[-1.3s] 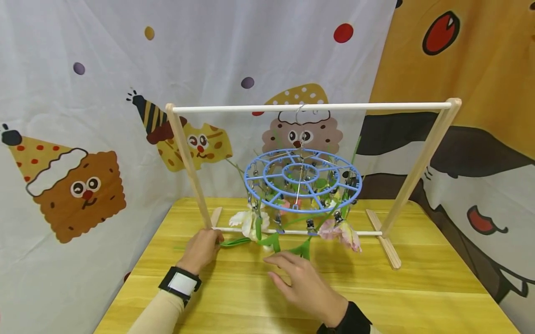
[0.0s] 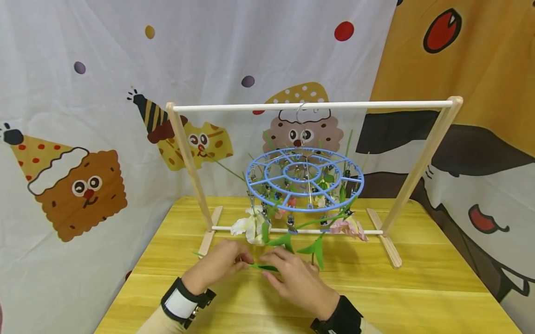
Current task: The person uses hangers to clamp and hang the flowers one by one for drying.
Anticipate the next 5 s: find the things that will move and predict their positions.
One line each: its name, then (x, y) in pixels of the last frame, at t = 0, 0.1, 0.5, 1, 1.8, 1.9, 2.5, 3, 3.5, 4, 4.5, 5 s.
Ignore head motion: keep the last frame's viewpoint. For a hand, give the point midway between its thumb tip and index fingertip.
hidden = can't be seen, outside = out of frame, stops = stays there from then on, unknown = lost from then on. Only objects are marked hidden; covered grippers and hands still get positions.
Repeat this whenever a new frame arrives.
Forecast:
yellow tulip with green stem: (259, 267) (259, 267) (260, 270) (262, 272) (281, 266) (284, 266) (302, 256) (308, 250) (318, 250) (321, 247) (316, 248) (315, 245)
left hand: (253, 268) (255, 269) (258, 271) (259, 272) (255, 242) (252, 234) (267, 219) (292, 214) (283, 212) (261, 203) (289, 232) (316, 221)
right hand: (262, 270) (261, 271) (262, 275) (259, 276) (286, 275) (291, 274) (309, 266) (313, 260) (322, 260) (320, 257) (314, 256) (314, 253)

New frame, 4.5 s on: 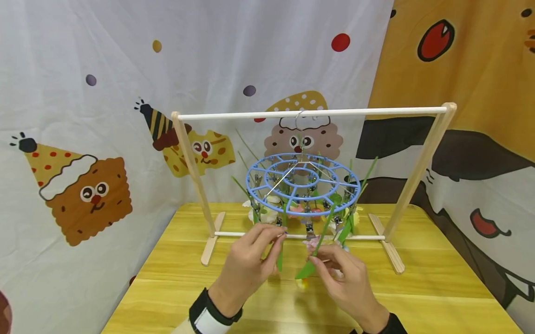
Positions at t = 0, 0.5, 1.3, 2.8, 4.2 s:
yellow tulip with green stem: (316, 250) (315, 248) (310, 246) (298, 242) (297, 242)
left hand: (289, 234) (316, 224) (313, 229) (301, 228) (282, 235)
right hand: (314, 259) (315, 256) (309, 255) (299, 248) (311, 255)

